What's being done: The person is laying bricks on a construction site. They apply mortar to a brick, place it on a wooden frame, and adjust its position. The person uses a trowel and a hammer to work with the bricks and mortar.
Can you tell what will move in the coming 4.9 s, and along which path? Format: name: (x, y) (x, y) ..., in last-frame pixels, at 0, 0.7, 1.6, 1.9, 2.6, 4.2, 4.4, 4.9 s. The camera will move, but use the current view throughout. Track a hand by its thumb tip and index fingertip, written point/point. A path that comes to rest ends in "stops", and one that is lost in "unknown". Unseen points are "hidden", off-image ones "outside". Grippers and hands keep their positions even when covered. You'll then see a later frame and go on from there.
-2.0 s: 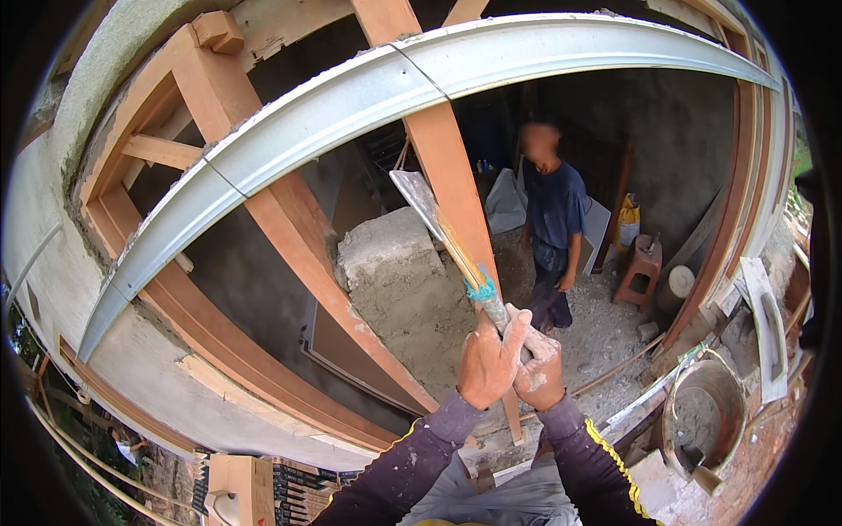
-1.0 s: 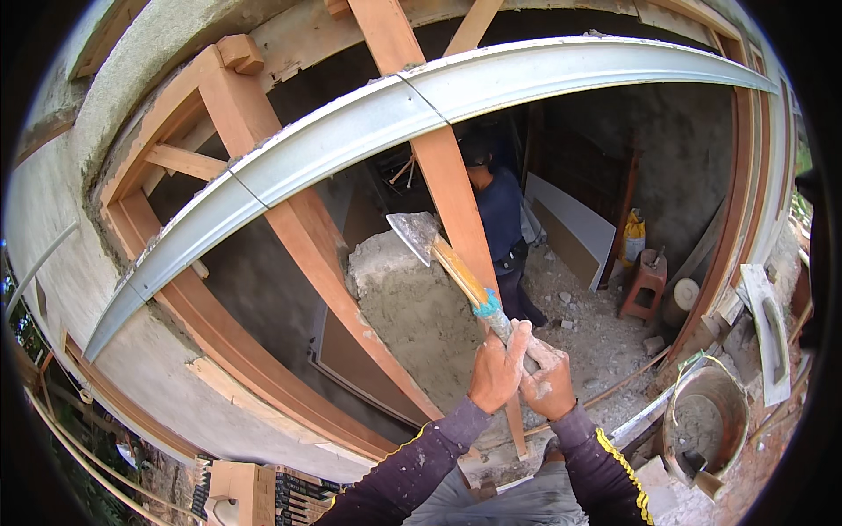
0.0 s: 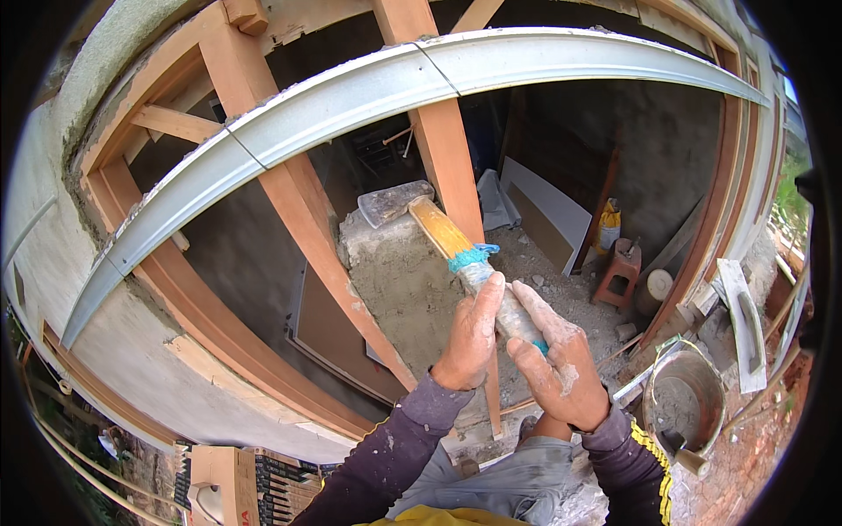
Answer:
hatchet with wooden handle and teal wrap: (451, 242) (431, 209) (426, 202) (427, 201) (431, 208) (434, 225) (434, 221) (442, 225)
left hand: (490, 280)/(514, 293) (467, 234)/(491, 245) (459, 205)/(475, 211) (469, 204)/(483, 207) (481, 224)/(485, 225) (485, 240)/(483, 244) (484, 234)/(485, 236) (490, 242)/(489, 254)
right hand: (513, 351)/(523, 289) (473, 311)/(471, 269) (469, 292)/(466, 274) (480, 295)/(475, 276) (473, 314)/(480, 290) (493, 324)/(490, 289) (494, 318)/(487, 285) (503, 317)/(481, 293)

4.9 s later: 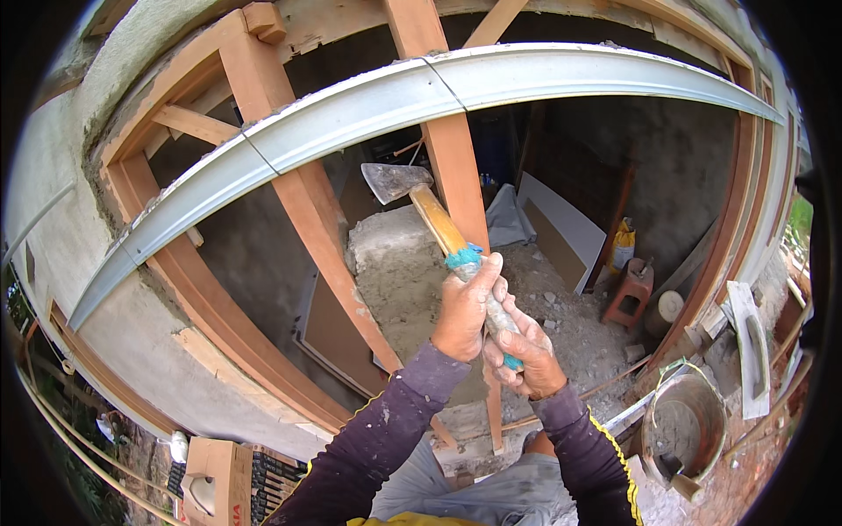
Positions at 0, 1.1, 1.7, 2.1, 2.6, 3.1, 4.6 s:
hatchet with wooden handle and teal wrap: (449, 237) (431, 217) (424, 216) (426, 215) (445, 230) (438, 230) (593, 513)
left hand: (495, 256)/(494, 268) (475, 233)/(480, 248) (466, 232)/(474, 246) (466, 229)/(475, 239) (494, 256)/(497, 263) (486, 253)/(486, 262) (555, 509)/(610, 457)
right hand: (503, 331)/(484, 306) (490, 302)/(474, 286) (477, 304)/(460, 282) (478, 300)/(464, 286) (496, 329)/(486, 290) (491, 320)/(478, 285) outside

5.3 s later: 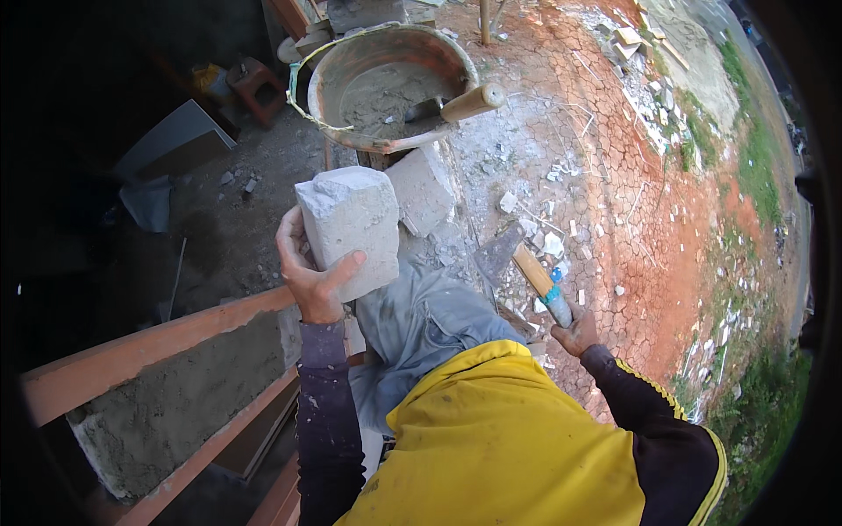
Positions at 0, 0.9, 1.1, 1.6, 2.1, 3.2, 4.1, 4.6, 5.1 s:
hatchet with wooden handle and teal wrap: (537, 276) (472, 251) (454, 237) (442, 251) hidden hidden (439, 252) stops
chipped white concrete block: (350, 230) (284, 315) (297, 304) (269, 371) (131, 446) hidden (77, 465) (76, 462) (72, 453)
left hand: (351, 254)/(302, 206) (262, 364)/(261, 316) (282, 355)/(283, 309) (279, 419)/(244, 370) (184, 483)/(125, 445) unknown
right hand: (551, 329)/(558, 307) (521, 263)/(527, 252) (506, 257)/(511, 229) (480, 244)/(477, 210) (193, 490)/(145, 374) unknown

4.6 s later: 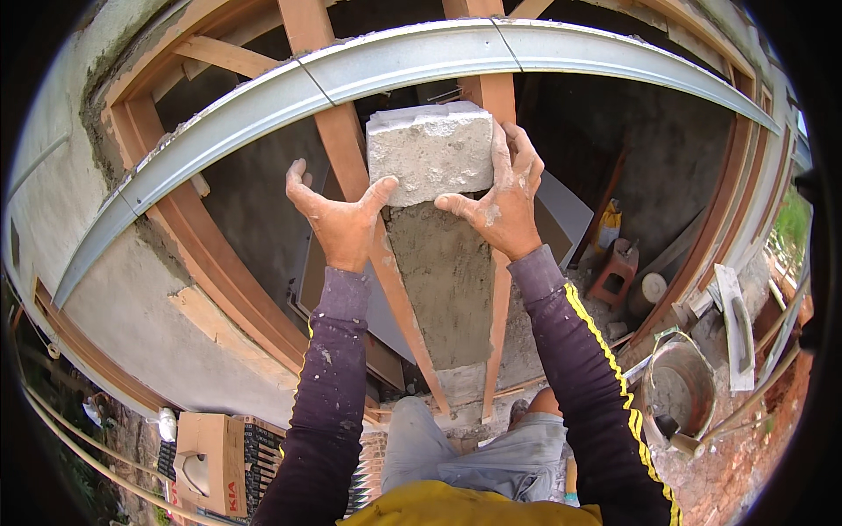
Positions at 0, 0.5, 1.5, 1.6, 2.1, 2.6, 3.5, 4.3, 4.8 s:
hatchet with wooden handle and teal wrap: (571, 476) (571, 476) (571, 476) (571, 476) (571, 476) (571, 476) (569, 504) (495, 340) (442, 221)
chipped white concrete block: (430, 155) (434, 153) (421, 156) (422, 155) (455, 215) (475, 381) (389, 394) (378, 392) (329, 421)
left hand: (392, 178)/(304, 161) (387, 190)/(335, 153) (373, 189)/(317, 164) (371, 199)/(307, 174) (423, 315)/(349, 203) (408, 411)/(402, 357) (358, 404)/(364, 386) (351, 414)/(359, 396) (308, 442)/(319, 428)
right hand: (433, 201)/(489, 125) (451, 182)/(494, 120) (455, 197)/(461, 119) (456, 196)/(462, 122) (477, 270)/(528, 186) (488, 426)/(544, 365) outside/(578, 524) (500, 415)/(486, 370) (427, 270)/(446, 239)

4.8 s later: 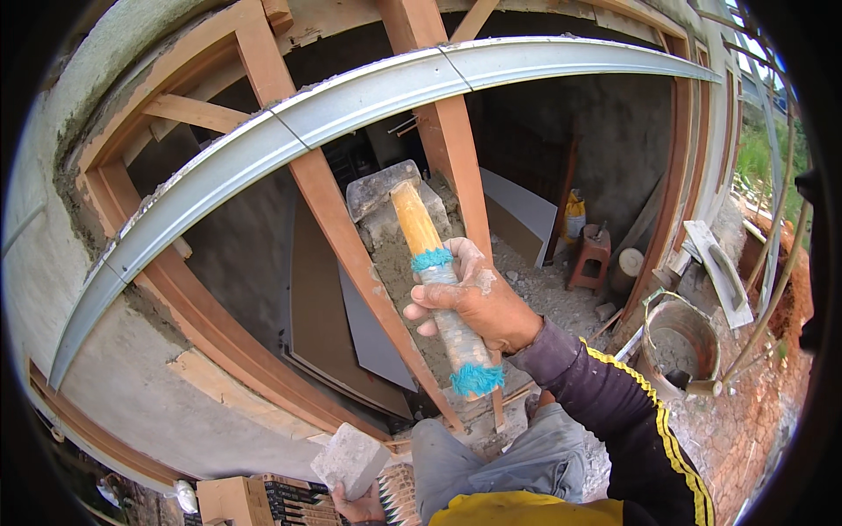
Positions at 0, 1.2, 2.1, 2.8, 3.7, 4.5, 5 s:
hatchet with wooden handle and teal wrap: (424, 242) (409, 211) (401, 181) (395, 182) (407, 214) (418, 187) (394, 190)
chipped white concrete block: (350, 460) (358, 455) (358, 452) (358, 453) (356, 446) stops
left hand: (335, 485)/(341, 470) (343, 478)/(351, 465) (344, 474)/(351, 461) (342, 476)/(350, 463) (348, 466)/(352, 454) (345, 471)/(354, 460) (344, 469)/(349, 455)
right hand: (421, 289)/(431, 257) (404, 208)/(404, 209) (388, 180)/(392, 179) (383, 182)/(389, 179) (402, 202)/(398, 207) (411, 208)/(412, 187) (390, 211)/(390, 207)

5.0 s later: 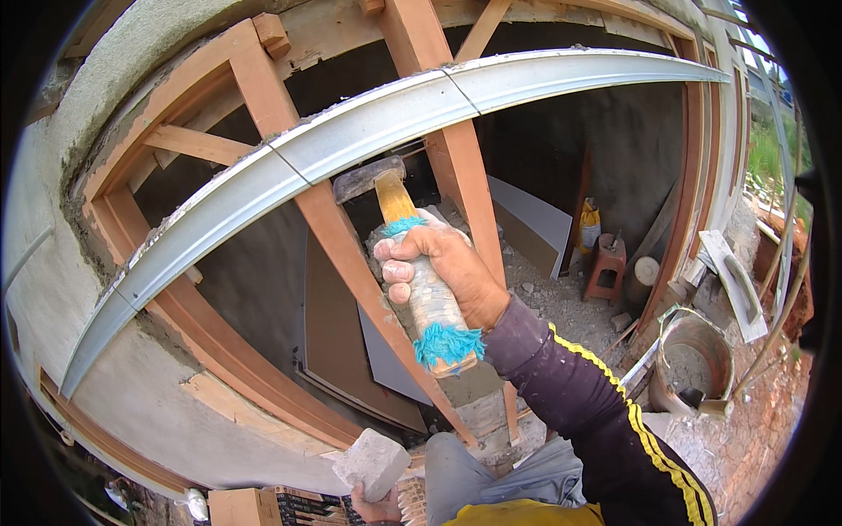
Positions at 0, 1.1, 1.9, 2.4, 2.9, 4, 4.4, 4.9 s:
hatchet with wooden handle and teal wrap: (401, 221) (437, 248) (616, 456) (605, 485) (604, 492) hidden hidden hidden
chipped white concrete block: (371, 463) (370, 472) (406, 309) (430, 255) (432, 253) (423, 223) (414, 215) (402, 205)
left hand: (356, 485)/(361, 472) (355, 491)/(365, 477) (389, 379)/(349, 314) (423, 315)/(370, 255) (426, 310)/(373, 252) (416, 285)/(345, 234) (399, 265)/(352, 238) (385, 255)/(349, 235)
right hand: (397, 246)/(398, 241) (448, 260)/(430, 249) (623, 477)/(626, 468) (599, 512)/(611, 496) (597, 513)/(615, 497) (462, 261)/(489, 212) (454, 250)/(475, 206) (443, 239)/(462, 195)

